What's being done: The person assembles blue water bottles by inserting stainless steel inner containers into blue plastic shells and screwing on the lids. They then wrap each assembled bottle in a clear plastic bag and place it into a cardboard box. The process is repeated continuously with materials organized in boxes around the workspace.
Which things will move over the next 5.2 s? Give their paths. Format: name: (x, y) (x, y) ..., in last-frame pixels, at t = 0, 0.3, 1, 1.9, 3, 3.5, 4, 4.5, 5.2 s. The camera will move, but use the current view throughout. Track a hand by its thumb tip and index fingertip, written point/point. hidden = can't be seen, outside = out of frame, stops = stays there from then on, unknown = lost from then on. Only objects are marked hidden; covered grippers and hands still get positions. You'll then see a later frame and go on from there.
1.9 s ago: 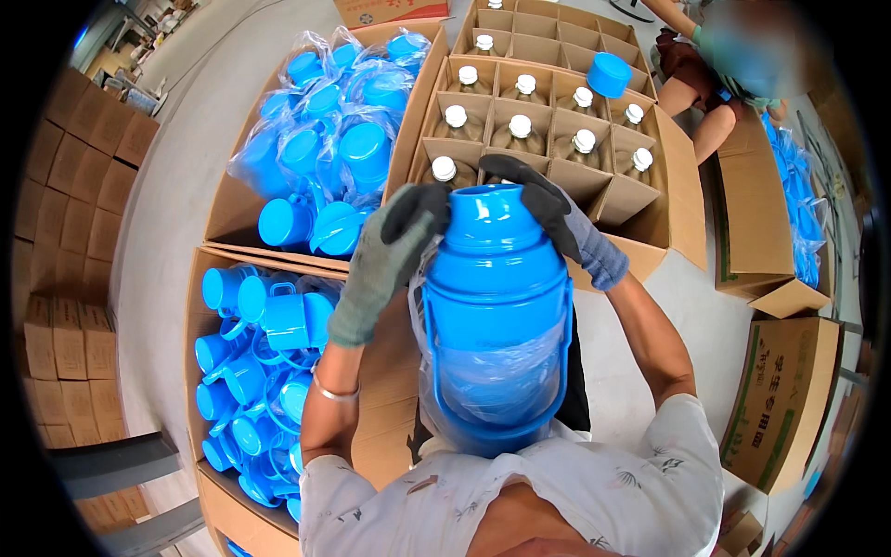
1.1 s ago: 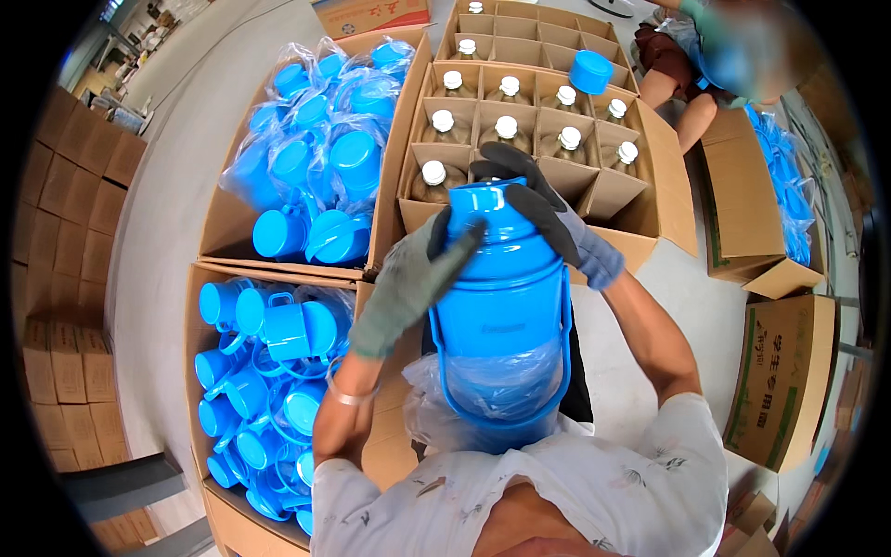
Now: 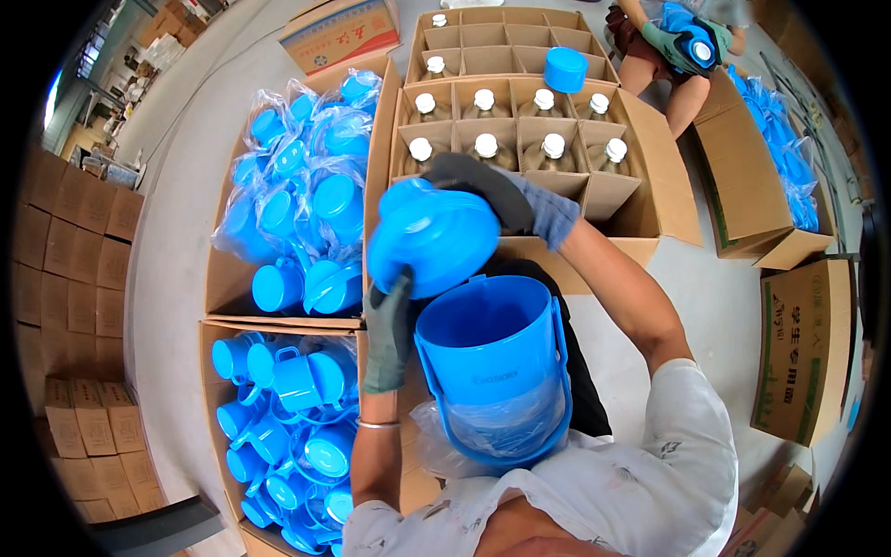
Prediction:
blue plastic bottle shell: (494, 369) (494, 369) (494, 369) (494, 369) (504, 385) (530, 402) (512, 399) (537, 384) (538, 364)
blue funnel-shaped shell top: (433, 237) (355, 259) (338, 268) (437, 198) (475, 284) (524, 338) (542, 299) (554, 293) (556, 281)
silver inner container with white stopper: (483, 218) (486, 216) (480, 129) (481, 289) (459, 231) (528, 229) (567, 214) hidden hidden
left hand: (407, 279)/(402, 255) (370, 285)/(390, 266) (354, 292)/(368, 266) (400, 257)/(391, 220) (460, 311)/(421, 264) (491, 337)/(489, 311) (449, 439)/(487, 420) (527, 442)/(534, 400) (550, 436)/(547, 380)
right hand: (459, 204)/(438, 171) (490, 227)/(482, 190) outside (487, 150)/(458, 136) (496, 251)/(455, 217) (533, 322)/(479, 233) (559, 268)/(519, 204) (536, 256)/(512, 220) (550, 249)/(525, 223)

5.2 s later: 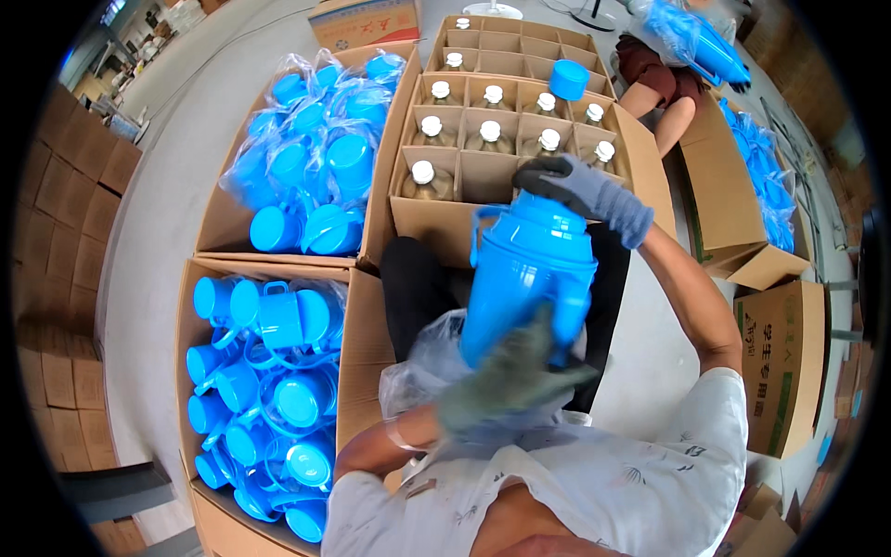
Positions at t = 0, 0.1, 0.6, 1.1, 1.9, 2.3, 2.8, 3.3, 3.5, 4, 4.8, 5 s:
blue plastic bottle shell: (522, 306) (521, 303) (517, 312) (532, 314) (512, 331) (483, 328) (502, 275) (524, 337) (522, 317) (524, 264) (280, 139) (250, 174)
blue funnel-shaped shell top: (543, 227) (542, 223) (546, 224) (544, 235) (503, 228) (340, 250) hidden hidden hidden (417, 338) (369, 187) (377, 208)
silver inner container with white stopper: hidden hidden (559, 168) (543, 171) (512, 178) hidden hidden hidden hidden hidden hidden hidden
clear plastic bag: (452, 376) (452, 376) (452, 376) (452, 376) (452, 376) (544, 345) (479, 285) (471, 342) (515, 299) (552, 262) (237, 132) (201, 198)
left hand: (537, 360)/(533, 312) (551, 363)/(530, 306) (482, 318)/(497, 298) (536, 366)/(533, 315) (539, 351)/(577, 326) (452, 270)/(453, 224) (377, 267)/(380, 252) (432, 288)/(436, 274) (440, 299)/(436, 282) (412, 301)/(400, 279) (280, 212)/(291, 190) (268, 213)/(280, 193)
right hand: (540, 197)/(521, 175) (534, 197)/(513, 170) (542, 196)/(522, 174) (532, 207)/(514, 187) (532, 210)/(509, 166) (579, 321)/(557, 256) (613, 169)/(603, 139) (614, 329)/(592, 311) (637, 269)/(631, 241) (652, 132)/(650, 98) (241, 202)/(216, 179) (275, 169)/(241, 136)

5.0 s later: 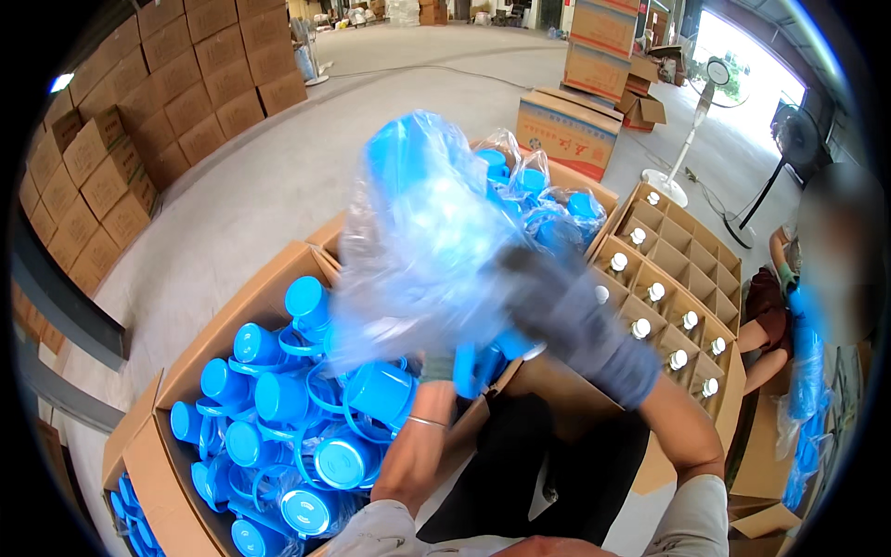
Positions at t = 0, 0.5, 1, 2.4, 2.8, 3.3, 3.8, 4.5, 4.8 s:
blue plastic bottle shell: (439, 230) (508, 253) (446, 223) (393, 271) stops
blue funnel-shaped shell top: (535, 351) (514, 388) (514, 305) (390, 260) (390, 260) (390, 260) (390, 260) hidden hidden
silver inner container with white stopper: hidden (519, 432) hidden (389, 253) (389, 253) (389, 253) (389, 253) hidden hidden
clear plastic bag: (418, 244) (378, 203) (453, 219) hidden hidden hidden hidden hidden hidden
blue plastic bottle shell: (519, 316) (519, 316) (519, 316) (519, 316) (553, 263) (710, 388) (586, 516) (583, 497) (583, 497)
blue funnel-shaped shell top: hidden hidden hidden hidden (561, 229) (748, 263) (611, 445) (623, 422) (623, 422)
blue cup lid: (532, 282) (532, 282) (532, 282) (532, 282) (573, 202) (783, 221) (653, 414) (401, 227) (367, 246)
clear plastic bag: hidden hidden hidden (528, 299) (528, 299) (564, 312) (532, 304) stops
left hand: (439, 285)/(460, 274) (455, 312)/(475, 306) (441, 273)/(461, 263) (422, 231)/(436, 224) (473, 255)/(471, 238) (581, 247)/(589, 247) (644, 378)/(650, 360) (390, 246)/(375, 216) (376, 255)/(366, 244)
right hand: (519, 289)/(513, 232) (593, 194)/(601, 150) (566, 369)/(565, 329) (509, 269)/(510, 249) (572, 211)/(563, 191) (764, 145)/(757, 132) (678, 411)/(683, 373) (670, 346)/(658, 330) (669, 381)/(660, 364)

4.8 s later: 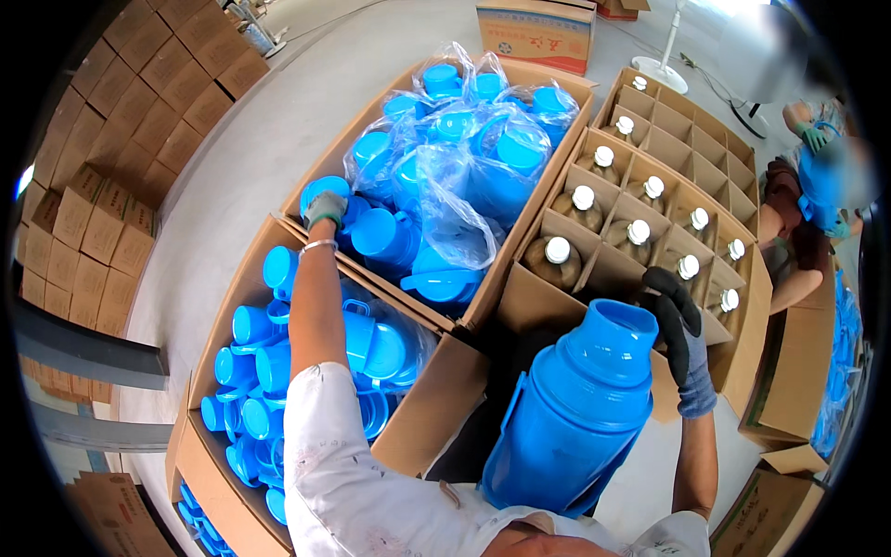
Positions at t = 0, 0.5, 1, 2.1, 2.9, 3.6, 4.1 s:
blue funnel-shaped shell top: (603, 355) (603, 355) (603, 355) (462, 276) (442, 280) (557, 243) (597, 337)
silver inner container with white stopper: (554, 259) (554, 259) (554, 259) (554, 259) (707, 241) (629, 353) (629, 353)
left hand: (345, 202)/(334, 194) (475, 215)/(490, 198) (503, 297)/(543, 282) (470, 307)/(497, 299) (446, 311)/(479, 295) (527, 264)/(537, 259) (543, 320)/(568, 295)
right hand: (664, 304)/(654, 281) (658, 372)/(672, 324) (721, 382)/(748, 359) (560, 249)/(564, 219) (820, 146)/(812, 117) (627, 278)/(634, 245) (632, 338)/(627, 287)

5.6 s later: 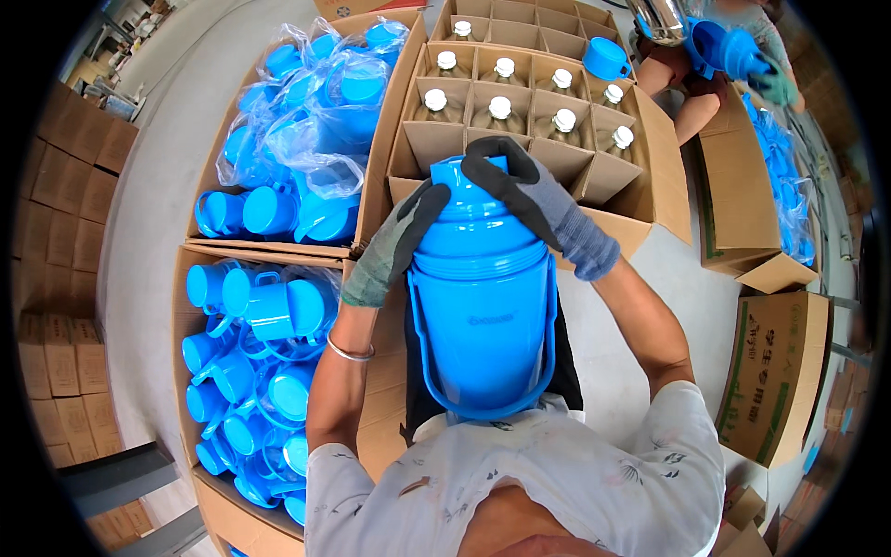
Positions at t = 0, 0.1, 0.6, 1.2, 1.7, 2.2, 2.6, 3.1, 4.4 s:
blue plastic bottle shell: (486, 338) (486, 338) (486, 338) (486, 338) (486, 338) (486, 338) (496, 347) (510, 355) (533, 372)
blue funnel-shaped shell top: (473, 216) (477, 222) (474, 216) (478, 222) (486, 213) (479, 226) (486, 230) (546, 240) (615, 290)
silver inner container with white stopper: (466, 168) (466, 168) (466, 168) (466, 168) (466, 168) (466, 168) (475, 168) (554, 181) hidden
left hand: (437, 222)/(446, 191) (441, 222)/(447, 192) (436, 226)/(437, 181) (447, 247)/(461, 207) (452, 205)/(449, 179) (435, 199)/(453, 185) (491, 250)/(451, 190) (459, 236)/(459, 201) (472, 363)/(479, 341)
right hand: (480, 201)/(462, 158) (480, 205)/(464, 162) (496, 167)/(463, 155) (501, 175)/(456, 161) (489, 185)/(468, 165) (481, 200)/(472, 156) (506, 182)/(464, 170) (541, 215)/(523, 140) (626, 235)/(601, 188)

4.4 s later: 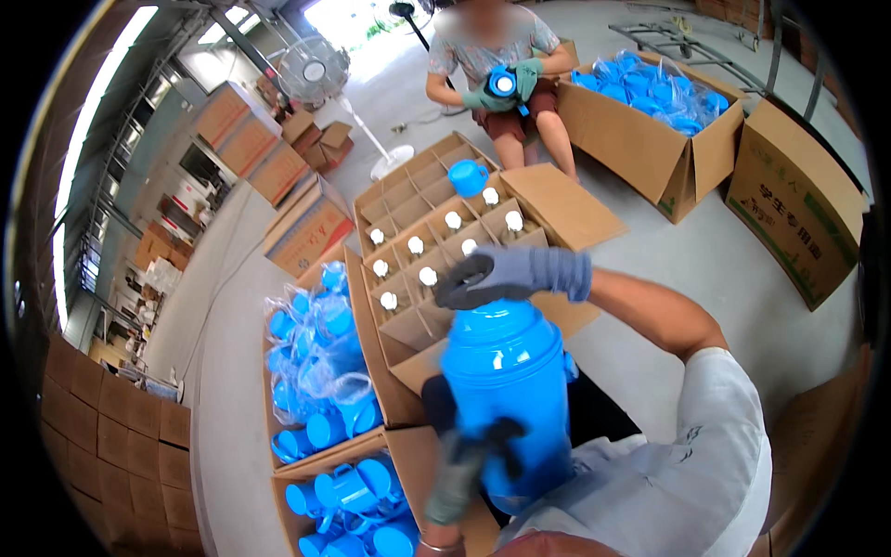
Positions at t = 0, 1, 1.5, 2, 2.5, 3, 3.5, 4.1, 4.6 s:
blue plastic bottle shell: (515, 425) (515, 397) (521, 387) (509, 387) (501, 403) (495, 406) (487, 418) (451, 369) (458, 379)
blue funnel-shaped shell top: (498, 338) (498, 335) (515, 316) (499, 308) (483, 328) (478, 323) (483, 327) (404, 446) hidden
silver inner container with white stopper: hidden (499, 313) (500, 272) (483, 279) (463, 286) (452, 286) (451, 301) hidden hidden
left hand: (483, 447)/(479, 431) (553, 469)/(549, 436) (530, 412)/(527, 395) (535, 418)/(529, 386) (482, 415)/(501, 410) (488, 407)/(505, 403) (485, 417)/(477, 372) (400, 385)/(389, 377) (439, 389)/(455, 386)
right hand: (464, 309)/(442, 296) (493, 343)/(466, 309) (491, 301)/(480, 280) (482, 305)/(468, 272) (465, 308)/(440, 289) (461, 315)/(439, 302) (457, 325)/(440, 306) (534, 235)/(514, 217) (476, 315)/(448, 300)

